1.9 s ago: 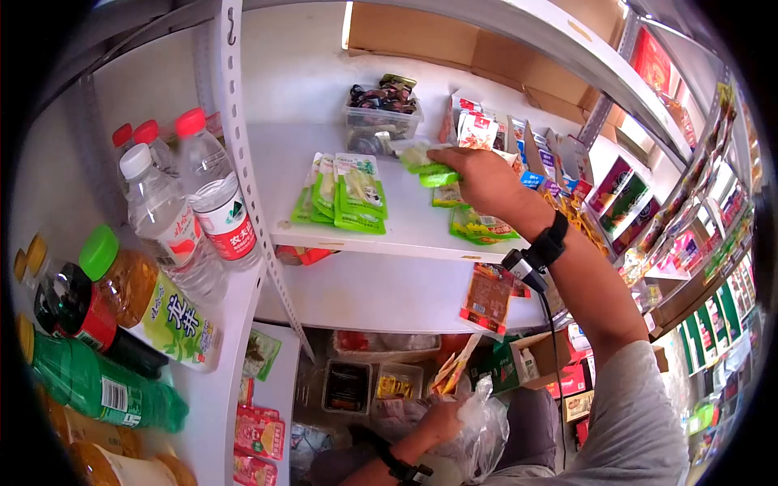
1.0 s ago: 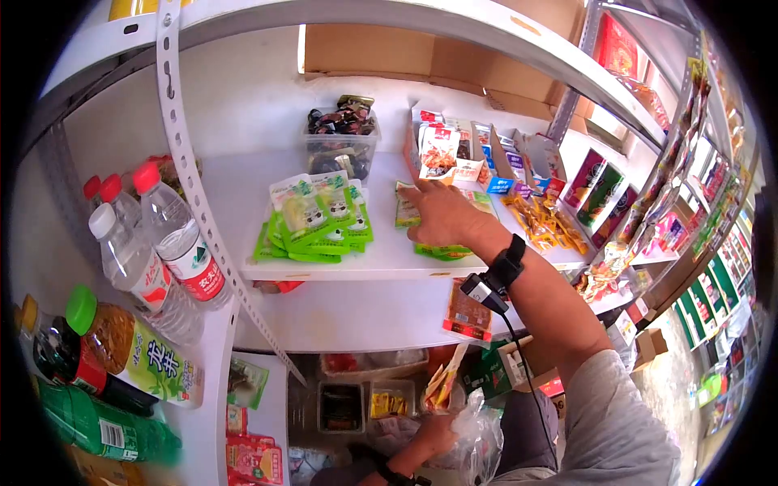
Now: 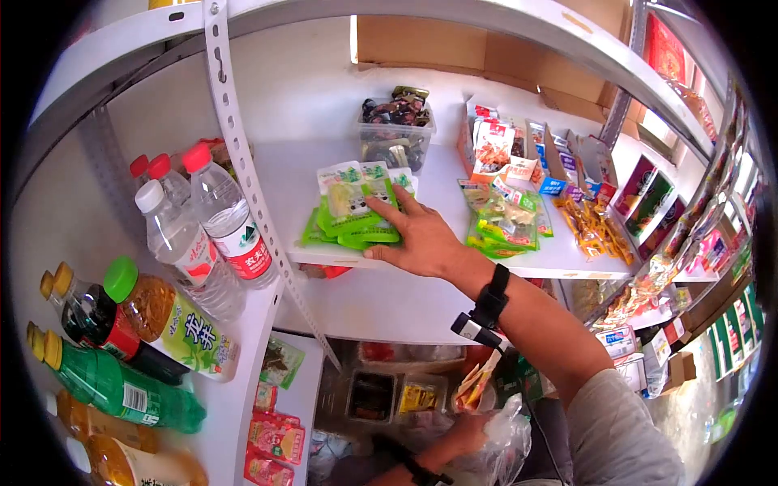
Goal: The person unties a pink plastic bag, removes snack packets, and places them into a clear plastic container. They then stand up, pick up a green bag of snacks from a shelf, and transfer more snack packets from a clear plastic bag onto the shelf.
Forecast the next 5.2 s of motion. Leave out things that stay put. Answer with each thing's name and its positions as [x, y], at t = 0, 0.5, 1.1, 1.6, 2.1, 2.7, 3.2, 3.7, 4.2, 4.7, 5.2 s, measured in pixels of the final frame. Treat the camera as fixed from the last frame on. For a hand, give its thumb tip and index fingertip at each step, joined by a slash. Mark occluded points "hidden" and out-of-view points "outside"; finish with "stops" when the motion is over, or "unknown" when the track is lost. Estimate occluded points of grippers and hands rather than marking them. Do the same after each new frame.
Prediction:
small green snack packet: [346, 199] [288, 202] [285, 201] [285, 201] [285, 201] [285, 201] [285, 201] hidden hidden hidden hidden
pile of green and white snack packets: [355, 214] [307, 208] stops
pile of green-edged clear snack packets: [504, 219] [504, 219] [487, 217] [393, 211] [394, 212] [389, 210] [404, 208] stops
clear plastic bag: [501, 445] [497, 444] [504, 447] [507, 448] [508, 448] [507, 448] [532, 448] [561, 460] [569, 460] [577, 464] [589, 459]
left hand: [491, 432]/[500, 414] [480, 431]/[491, 410] [496, 437]/[507, 417] [496, 435]/[508, 417] [497, 436]/[509, 419] [492, 432]/[506, 414] [524, 432]/[529, 423] [545, 444]/[540, 435] [529, 443]/[524, 445] [572, 463]/[572, 462] [524, 450]/[526, 442]
right hand: [371, 253]/[372, 199] [312, 253]/[318, 199] [483, 251]/[491, 201] [393, 246]/[402, 194] [408, 224]/[404, 219] [390, 246]/[399, 188] [550, 398]/[558, 369] [586, 441]/[584, 434] [603, 447]/[602, 433] [606, 455]/[604, 451] [623, 445]/[620, 437]

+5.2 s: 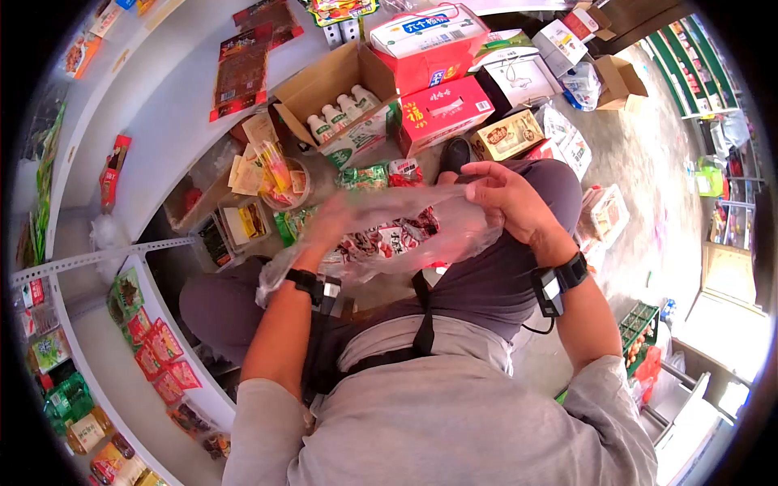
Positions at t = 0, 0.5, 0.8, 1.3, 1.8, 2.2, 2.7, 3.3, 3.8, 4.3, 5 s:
clear plastic bag: [395, 233] [393, 211] [399, 187] [396, 205] [359, 241] [370, 233] [407, 189] [417, 161] [404, 175] [399, 216] [373, 232]
red and white snack packets: hidden hidden hidden [370, 233] hidden [68, 103] stops
red and white snack packets: hidden hidden hidden hidden hidden hidden hidden [402, 221] [405, 228] [319, 225] hidden
left hand: [350, 223]/[349, 212] [372, 226]/[376, 209] [375, 218]/[375, 204] [345, 251]/[344, 246] unknown
right hand: [471, 194]/[466, 175] [462, 190]/[442, 176] [450, 171]/[434, 162] [440, 159]/[431, 157] [437, 175]/[425, 167] [440, 164]/[437, 161] [439, 158]/[429, 153] [451, 147]/[444, 143] [442, 154]/[435, 152] [426, 156]/[419, 153] [436, 171]/[429, 166]

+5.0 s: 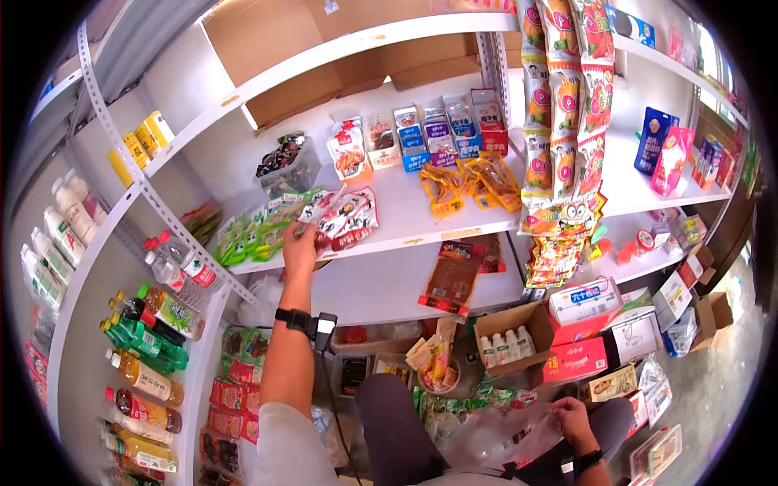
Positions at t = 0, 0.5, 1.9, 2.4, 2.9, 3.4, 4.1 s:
left hand: [316, 221]/[306, 224] [345, 225]/[329, 202] [340, 219]/[332, 200] [300, 209]/[303, 194] [377, 242]/[355, 202] [361, 242]/[342, 205] [338, 266]/[315, 231]
right hand: [555, 413]/[553, 409] [548, 409]/[546, 407] [549, 410]/[546, 408] [549, 411]/[546, 409] [547, 413]/[545, 410] [548, 413]/[546, 410] [553, 383]/[563, 366]

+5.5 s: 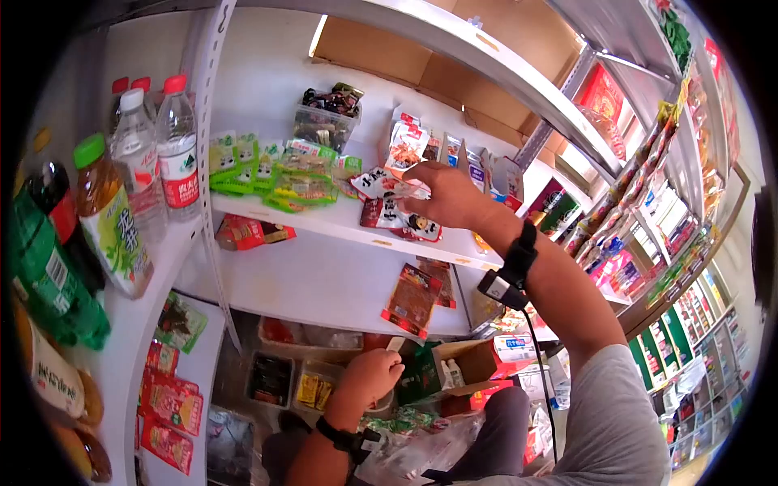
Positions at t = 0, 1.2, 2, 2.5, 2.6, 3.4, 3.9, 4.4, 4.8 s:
red and white snack packets: [399, 219] [399, 219] [399, 219] [399, 219] [399, 219] [411, 198] [387, 192] [389, 207] [403, 156]
red and white snack packets: [389, 186] [383, 236] [390, 188] [380, 119] [366, 138] stops
left hand: [402, 367]/[396, 363] [371, 239]/[381, 234] [346, 263]/[363, 266] [344, 304]/[335, 305] [346, 302]/[338, 303] [373, 312]/[360, 310] [367, 309]/[354, 307] [366, 305]/[353, 303] [361, 305]/[349, 302]
right hand: [409, 204]/[406, 181] [413, 280]/[404, 256] [402, 187]/[406, 177] [395, 110]/[411, 113] [398, 111]/[416, 114] [417, 199]/[444, 164] [381, 206]/[404, 173] [394, 189]/[395, 187] [421, 142]/[420, 141]

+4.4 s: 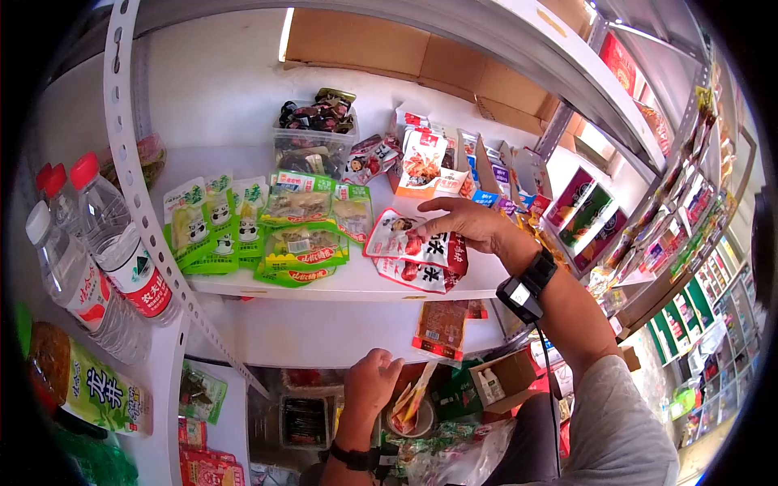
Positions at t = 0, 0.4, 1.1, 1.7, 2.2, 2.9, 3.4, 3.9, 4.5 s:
clear plastic bag: [470, 456] [470, 456] [470, 456] [499, 460] [514, 462] [543, 449] [548, 448] [557, 453] [550, 459]
red and white snack packets: [416, 250] [427, 184] [379, 153] stops
bunch of red snack packets: hidden hidden hidden hidden hidden [480, 480] [489, 477] [532, 456] [543, 476]
left hand: [401, 362]/[386, 359] [395, 362]/[380, 358] [402, 366]/[389, 364] [504, 463]/[495, 460] [507, 472]/[507, 467] [485, 465]/[482, 459] [506, 471]/[505, 465] [536, 462]/[535, 449] [559, 482]/[553, 461]
right hand: [420, 229]/[418, 218] [446, 159]/[443, 158] [492, 240]/[486, 232] [535, 448]/[539, 444] [574, 444]/[570, 450] [597, 441]/[595, 445] [599, 435]/[597, 439] [596, 432]/[593, 437] [582, 434]/[578, 442]

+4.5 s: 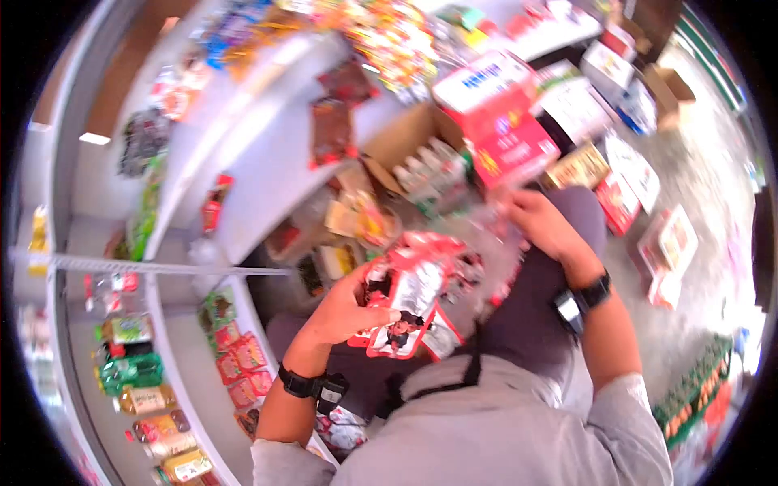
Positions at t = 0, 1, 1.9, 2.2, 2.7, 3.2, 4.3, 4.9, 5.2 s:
clear plastic bag: [474, 255] [441, 245] [440, 251] [444, 250] [442, 252] [436, 250] [439, 254] stops
bunch of red snack packets: [411, 292] [184, 137] [165, 141] [157, 144] [157, 144] [157, 144] [157, 144] [156, 129] [165, 98]
red and silver snack packet: hidden [226, 116] [150, 110] [179, 90] [185, 101] [185, 101] [185, 101] [190, 89] [219, 49]
small red and white snack packet: hidden hidden [209, 91] [209, 91] [209, 91] [209, 91] [209, 91] [218, 88] [246, 59]
pile of orange snack packets: [261, 43] [261, 43] [261, 43] [261, 43] [271, 28] [275, 8] [276, 7] [266, 14] [266, 14]
left hand: [392, 312]/[395, 267] [165, 136]/[155, 151] [143, 112]/[138, 97] [189, 102]/[183, 89] [252, 47]/[243, 36] [262, 25]/[248, 14] [301, 9]/[272, 1] [197, 116]/[187, 120] [215, 81]/[199, 83]
right hand: [502, 206]/[501, 221] [499, 178]/[499, 189] [489, 182]/[488, 193] [492, 185]/[492, 198] [492, 184]/[491, 197] [482, 185]/[482, 195] [482, 187]/[481, 199] [485, 193]/[486, 205] [482, 195]/[482, 207]

